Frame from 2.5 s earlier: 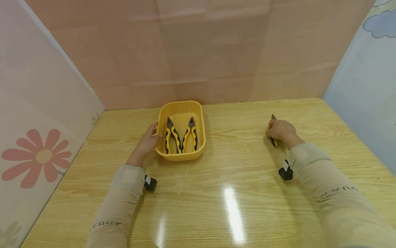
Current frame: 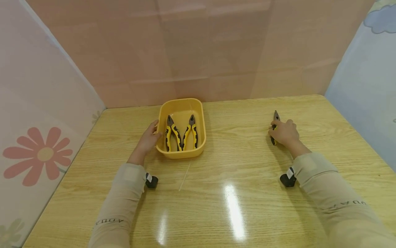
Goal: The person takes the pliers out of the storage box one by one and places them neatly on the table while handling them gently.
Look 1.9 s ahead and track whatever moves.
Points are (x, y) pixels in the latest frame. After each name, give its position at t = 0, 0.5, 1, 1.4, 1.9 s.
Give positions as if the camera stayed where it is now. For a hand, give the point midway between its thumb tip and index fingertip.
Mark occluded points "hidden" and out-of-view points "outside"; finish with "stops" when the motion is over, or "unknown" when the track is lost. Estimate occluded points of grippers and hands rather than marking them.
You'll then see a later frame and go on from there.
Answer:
right hand: (276, 126) (277, 126) (273, 127) (268, 127) (260, 127)

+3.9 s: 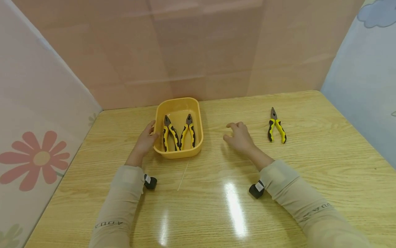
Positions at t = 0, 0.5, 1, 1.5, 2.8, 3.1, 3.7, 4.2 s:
right hand: (229, 131) (223, 132) (217, 133) (213, 134) (203, 134) (199, 135) (196, 135) (192, 135)

